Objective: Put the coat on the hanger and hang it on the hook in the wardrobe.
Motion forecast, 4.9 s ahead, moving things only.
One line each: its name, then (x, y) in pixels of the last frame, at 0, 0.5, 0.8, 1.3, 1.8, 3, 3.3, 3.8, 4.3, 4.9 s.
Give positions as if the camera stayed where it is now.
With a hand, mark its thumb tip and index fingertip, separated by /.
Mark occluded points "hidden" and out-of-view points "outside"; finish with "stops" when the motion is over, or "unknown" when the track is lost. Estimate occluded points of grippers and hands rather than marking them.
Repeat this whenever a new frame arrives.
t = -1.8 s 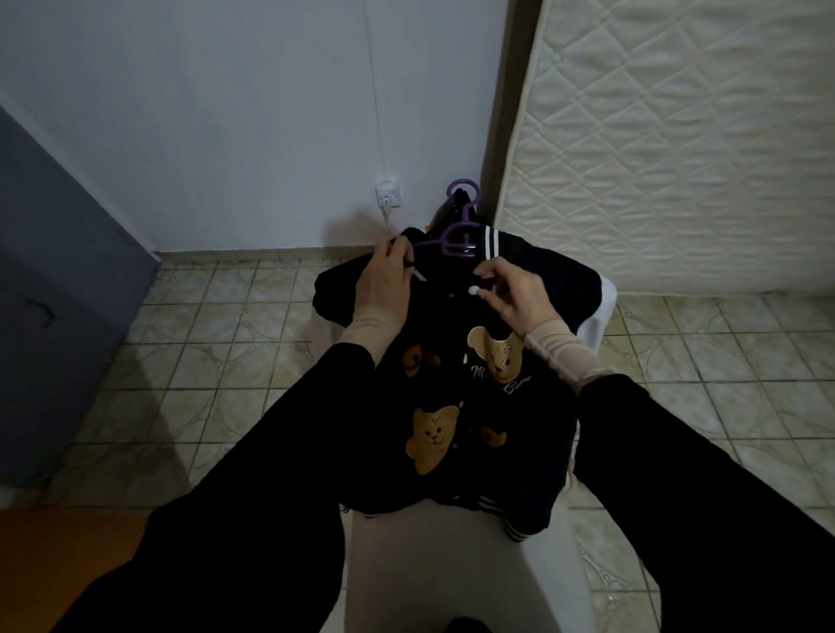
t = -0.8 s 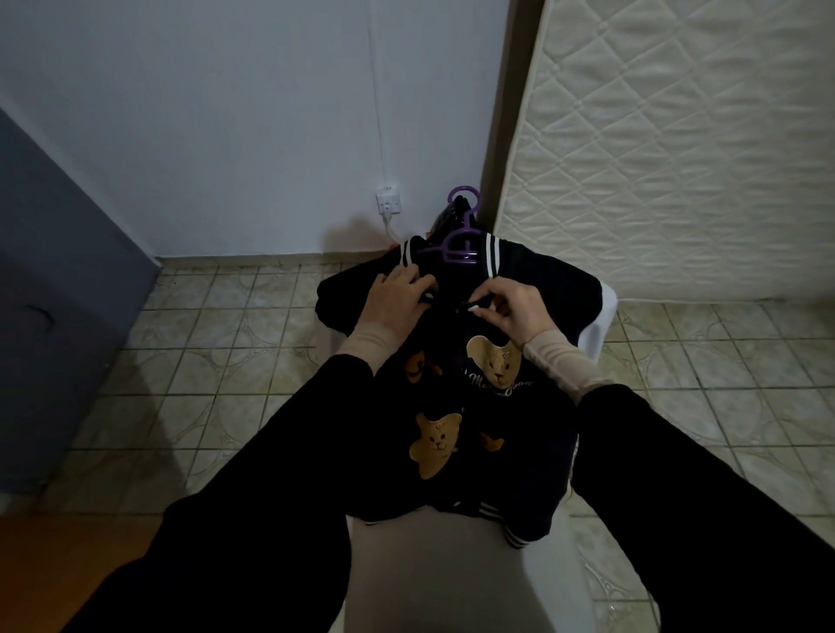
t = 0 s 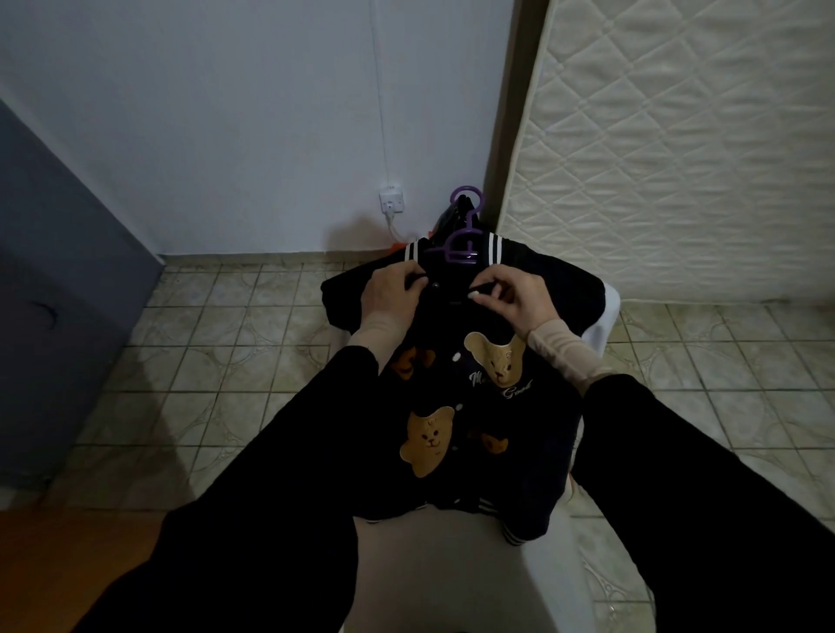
purple plastic hanger: (463, 252) (463, 252) (463, 252) (463, 252) (463, 252) (461, 244) (462, 245) (475, 235) (472, 252) (467, 243)
left hand: (423, 276)/(424, 274) (448, 280)/(449, 278) (447, 283)/(446, 280) (456, 301)/(450, 286) (458, 300)/(447, 288) (418, 239)/(417, 231) (418, 242)/(415, 243) (438, 190)/(434, 188) (454, 257)/(446, 246) (439, 245)/(433, 237)
right hand: (472, 298)/(473, 288) (458, 290)/(464, 279) (456, 293)/(459, 283) (458, 298)/(464, 284) (457, 299)/(463, 291) (481, 251)/(487, 228) (478, 234)/(484, 230) (480, 218)/(483, 220) (482, 237)/(484, 231) (519, 248)/(540, 257)

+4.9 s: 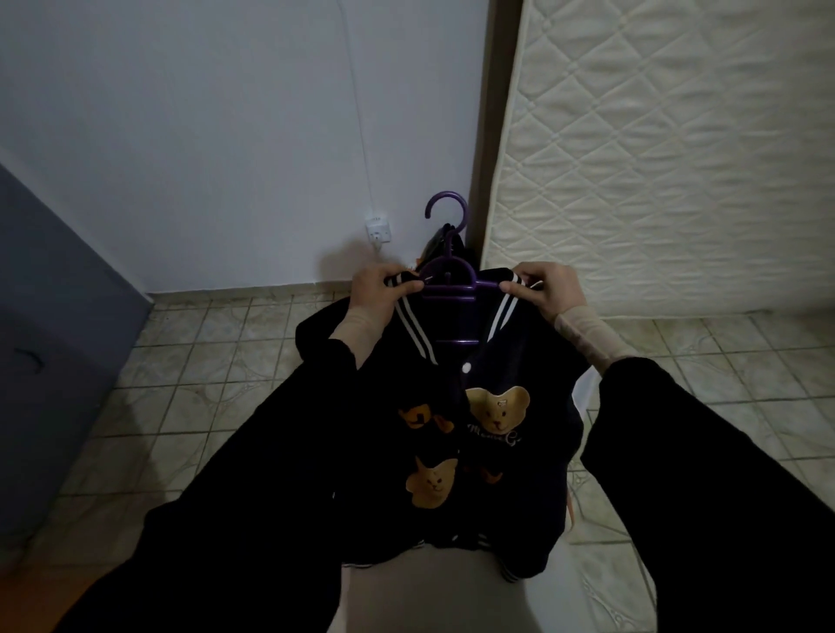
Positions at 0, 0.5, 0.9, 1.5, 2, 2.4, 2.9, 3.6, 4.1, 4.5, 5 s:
black varsity jacket with bear patches: (462, 431) (458, 420) (447, 380) (436, 295) (446, 325) (405, 436) outside hidden hidden hidden hidden
purple plastic hanger: (449, 283) (447, 258) (423, 140) outside outside outside hidden hidden hidden hidden hidden
left hand: (422, 287)/(416, 279) (417, 260)/(413, 248) (380, 146)/(378, 134) outside outside outside unknown
right hand: (500, 286)/(521, 293) (477, 262)/(477, 249) (460, 143)/(457, 128) outside outside outside unknown

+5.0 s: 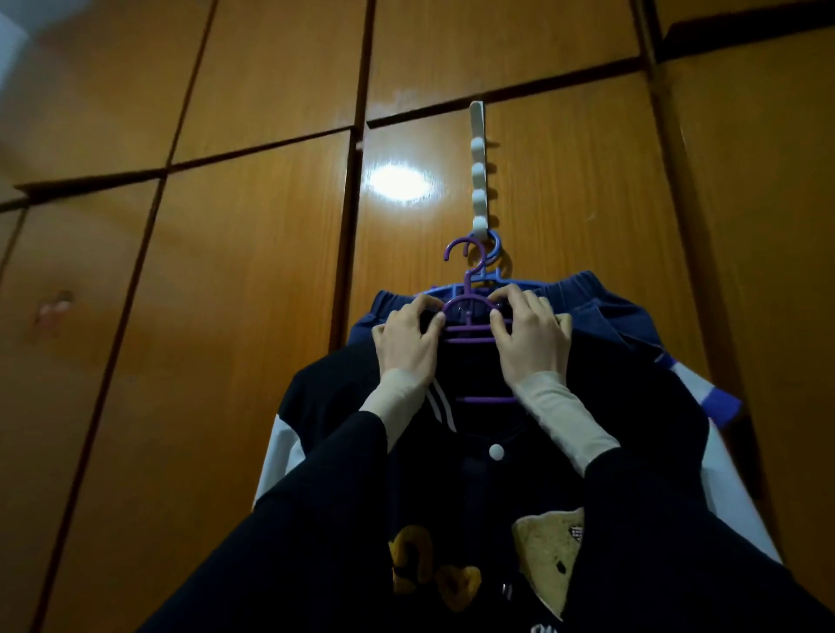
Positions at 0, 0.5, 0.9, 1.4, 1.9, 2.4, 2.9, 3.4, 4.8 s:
black varsity jacket with bear patches: (496, 529) (506, 433) (507, 450) (512, 445) (515, 508) (516, 549) (512, 549) (503, 550) (496, 585)
purple plastic hanger: (468, 325) (478, 275) (478, 291) stops
left hand: (440, 307)/(442, 306) (452, 257)/(456, 261) (451, 276)/(451, 274) (439, 254)/(436, 252) (442, 376)/(427, 334) (485, 410)/(477, 423) (507, 396)/(498, 413) (495, 392)/(492, 404) (304, 596)/(294, 563)
right hand: (495, 307)/(495, 296) (501, 256)/(498, 255) (502, 272)/(503, 267) (539, 243)/(541, 250) (537, 361)/(546, 318) (519, 457)/(525, 448) (501, 530)/(529, 541) (498, 537)/(510, 537) outside/(665, 596)

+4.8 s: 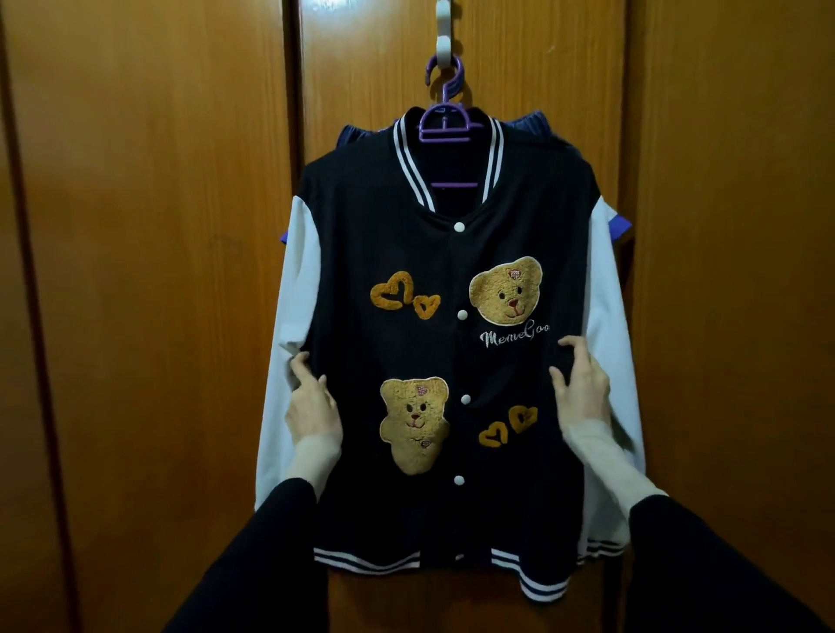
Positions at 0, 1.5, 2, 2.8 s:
left hand: (317, 375)/(303, 357) (298, 491)/(302, 473) (323, 449)/(322, 428) (571, 551)/(566, 497)
right hand: (559, 368)/(562, 344) (626, 492)/(615, 459) (610, 467)/(606, 433) (695, 576)/(683, 528)

